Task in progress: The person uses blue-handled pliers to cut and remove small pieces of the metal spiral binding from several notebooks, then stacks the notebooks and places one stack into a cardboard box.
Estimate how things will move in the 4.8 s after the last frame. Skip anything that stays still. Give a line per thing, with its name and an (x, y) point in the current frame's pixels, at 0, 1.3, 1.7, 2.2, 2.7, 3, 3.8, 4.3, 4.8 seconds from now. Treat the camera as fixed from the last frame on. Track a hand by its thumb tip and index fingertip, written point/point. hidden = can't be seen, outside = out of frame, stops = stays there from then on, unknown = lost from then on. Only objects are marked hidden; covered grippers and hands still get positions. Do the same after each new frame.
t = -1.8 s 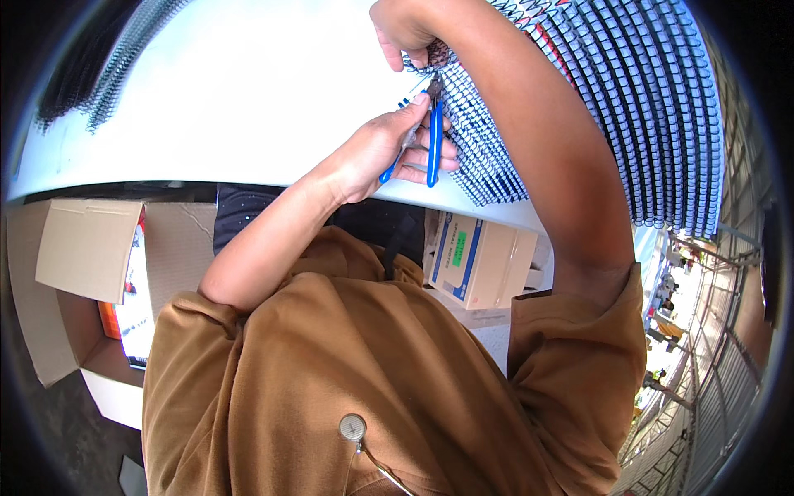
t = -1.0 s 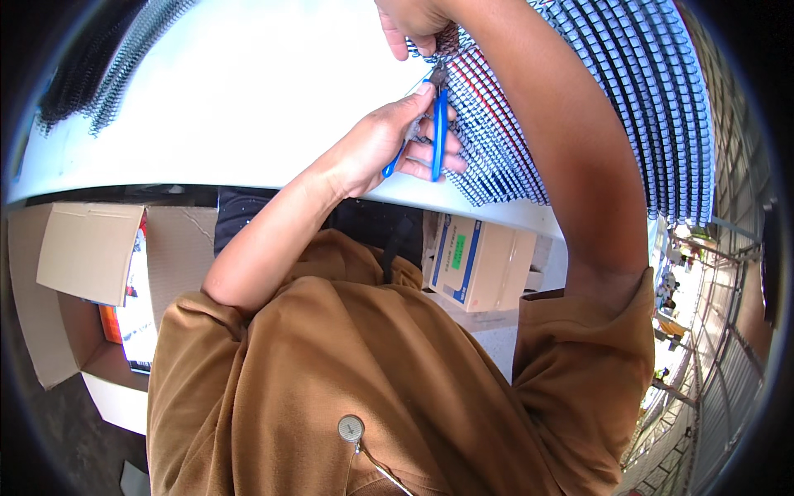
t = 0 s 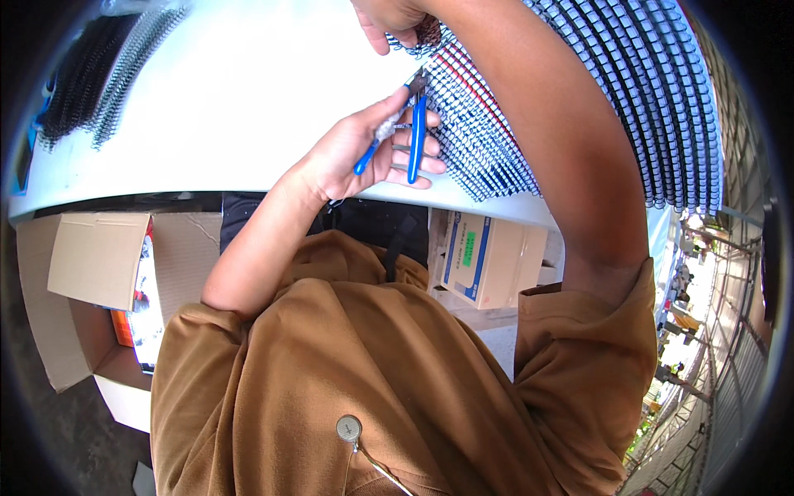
blue-handled pliers: (404, 117) (400, 120) (395, 124) (392, 110) (394, 108) (388, 126) (375, 136) (377, 135) (377, 122)
left hand: (401, 86)/(436, 124) (389, 90)/(441, 127) (403, 106)/(405, 129) (403, 121)/(378, 125) (412, 115)/(383, 120) (379, 95)/(422, 132) (380, 107)/(404, 141) (378, 113)/(405, 141) (382, 125)/(369, 144)
right hand: (414, 44)/(386, 54) (402, 48)/(387, 53) (402, 44)/(387, 50) (406, 47)/(392, 52) (408, 50)/(395, 54) (412, 56)/(398, 59) (416, 58)/(404, 60) (418, 52)/(406, 54) (421, 51)/(408, 53)

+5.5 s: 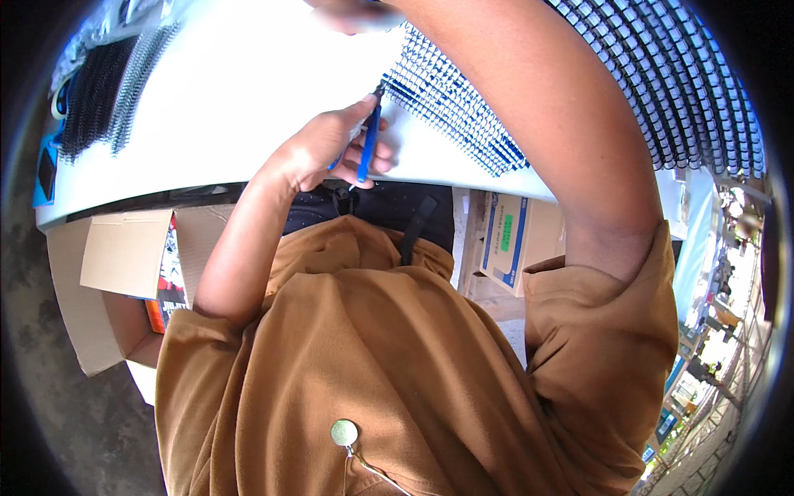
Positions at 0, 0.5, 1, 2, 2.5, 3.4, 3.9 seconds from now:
blue-handled pliers: (366, 128) (362, 125) (356, 126) (408, 82) (411, 85) (414, 79) (418, 64)
bunch of black wire offcuts: hidden (380, 14) (379, 15) (412, 1) (423, 9) outside outside
left hand: (377, 107)/(370, 127) (356, 91)/(397, 128) (361, 96)/(377, 136) (389, 48)/(452, 84) (392, 49)/(451, 86) (396, 46)/(447, 87) (395, 28)/(454, 73)
right hand: (399, 12)/(391, 18) (400, 9)/(392, 14) (396, 4)/(391, 9) (404, 9)/(409, 6) (418, 22)/(410, 21) (410, 5)/(397, 15) outside

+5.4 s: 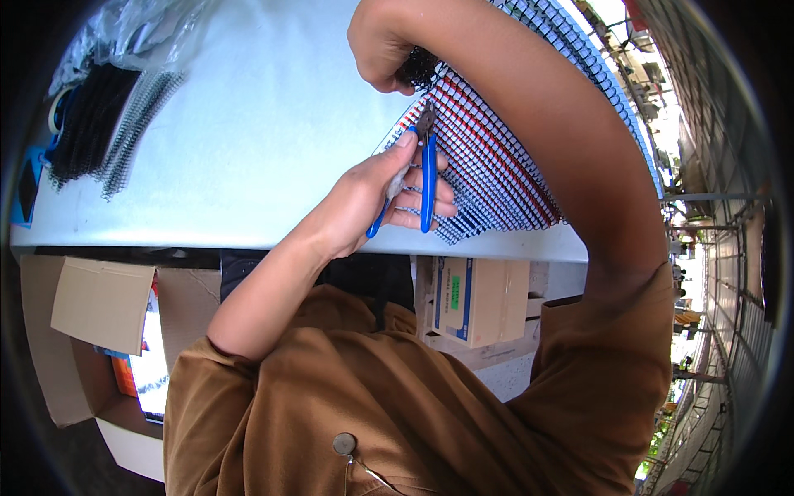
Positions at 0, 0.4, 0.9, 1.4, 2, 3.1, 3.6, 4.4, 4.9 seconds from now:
blue-handled pliers: (417, 160) (421, 157) (426, 138) (426, 149) (412, 149) (386, 161) (389, 144) (376, 163) (378, 157)
bunch of black wire offcuts: (418, 67) (430, 57) (432, 59) (431, 72) (419, 84) (443, 275) (436, 277) stops
left hand: (404, 126)/(440, 169) (406, 120)/(440, 164) (411, 104)/(455, 147) (411, 111)/(453, 153) (406, 126)/(426, 153) (381, 134)/(416, 165) (390, 153)/(373, 146) (359, 134)/(409, 164) (384, 152)/(401, 173)
right hand: (391, 77)/(389, 73) (396, 73)/(394, 69) (396, 73)/(395, 71) (404, 76)/(403, 73) (394, 82)/(393, 80) (458, 280)/(454, 270) stops

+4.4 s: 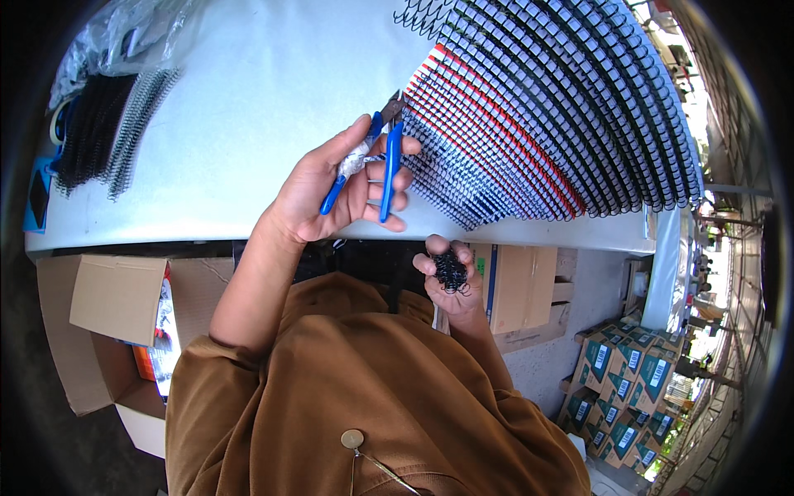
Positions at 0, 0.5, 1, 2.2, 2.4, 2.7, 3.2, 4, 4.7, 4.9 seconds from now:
blue-handled pliers: (376, 146) (379, 139) (379, 143) (178, 184) (179, 186) (196, 139) (428, 121) (409, 108) (441, 97) (428, 93)
bunch of black wire offcuts: (450, 272) (449, 272) (450, 272) (151, 47) stops
left hand: (355, 115)/(414, 146) (383, 134)/(408, 155) (390, 144)/(375, 137) (188, 180)/(171, 167) (186, 182)/(168, 170) (180, 140)/(223, 121) (395, 79)/(486, 116) (368, 66)/(449, 113) (404, 49)/(487, 102) (395, 38)/(482, 94)
right hand: (472, 271)/(465, 262) (471, 272)/(464, 263) (472, 272)/(464, 262) (168, 1)/(168, 12) (139, 19)/(155, 13) unknown

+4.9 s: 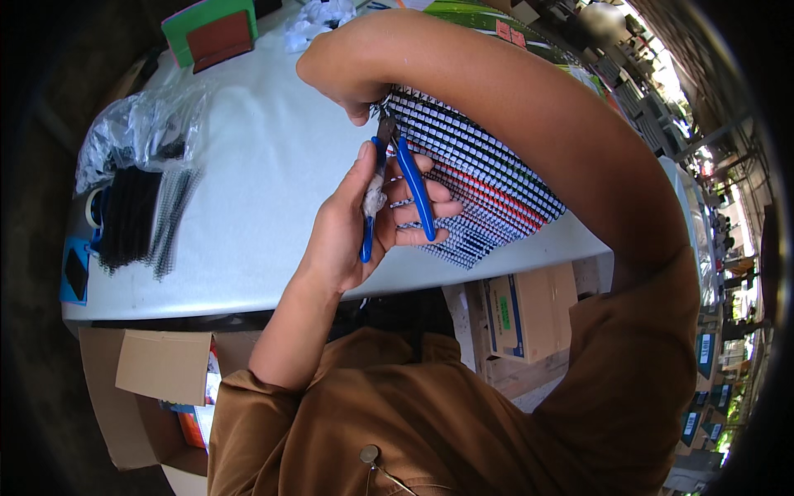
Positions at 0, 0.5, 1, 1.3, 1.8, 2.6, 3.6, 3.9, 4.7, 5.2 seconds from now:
blue-handled pliers: (390, 174) (396, 166) (393, 173) (389, 175) (382, 172) (393, 159) (409, 142) (428, 154) (410, 149) (421, 151)
bunch of black wire offcuts: (377, 105) (385, 95) (375, 102) (371, 98) (363, 94) (351, 82) (331, 59) (325, 41) (321, 23) (341, 5)
left hand: (356, 142)/(429, 161) (355, 131)/(423, 155) (363, 143)/(431, 166) (354, 143)/(422, 166) (348, 141)/(418, 171) (342, 124)/(435, 156) (370, 102)/(446, 132) (382, 106)/(471, 137) (353, 112)/(450, 139) (369, 103)/(468, 131)
right hand: (365, 111)/(355, 96) (365, 105)/(355, 88) (346, 95)/(344, 77) (349, 93)/(350, 74) (344, 89)/(346, 72) (328, 73)/(336, 54) (323, 41)/(338, 38) (300, 37)/(327, 43) (290, 3)/(314, 24) outside/(316, 6)

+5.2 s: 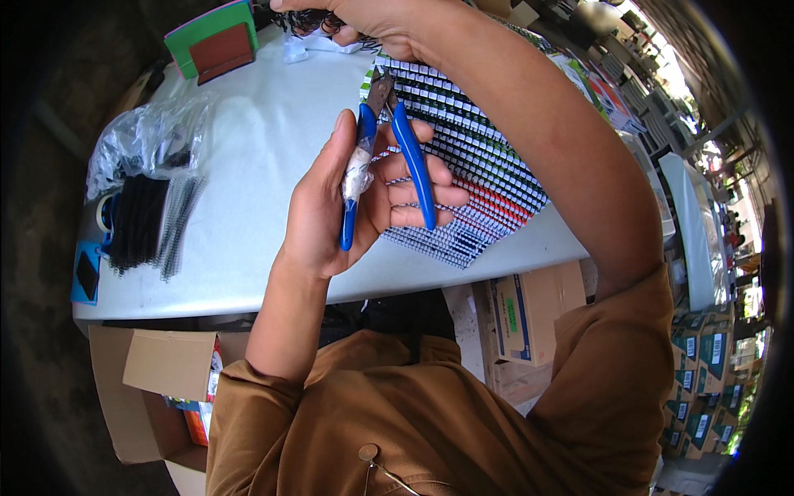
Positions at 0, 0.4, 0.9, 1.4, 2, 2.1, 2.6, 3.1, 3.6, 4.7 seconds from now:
blue-handled pliers: (382, 149) (374, 150) (366, 162) (366, 157) (372, 146) (364, 139) (359, 149) (361, 152) (353, 175) (356, 188)
bunch of black wire offcuts: (306, 20) (535, 128) (624, 222) hidden hidden hidden hidden hidden hidden hidden
left hand: (330, 108)/(429, 126) (333, 115)/(424, 132) (326, 132)/(417, 147) (325, 127)/(414, 136) (339, 133)/(396, 160) (373, 143)/(361, 153) (374, 147)/(368, 151) (371, 155)/(378, 156) (319, 151)/(391, 167) (330, 163)/(385, 179)

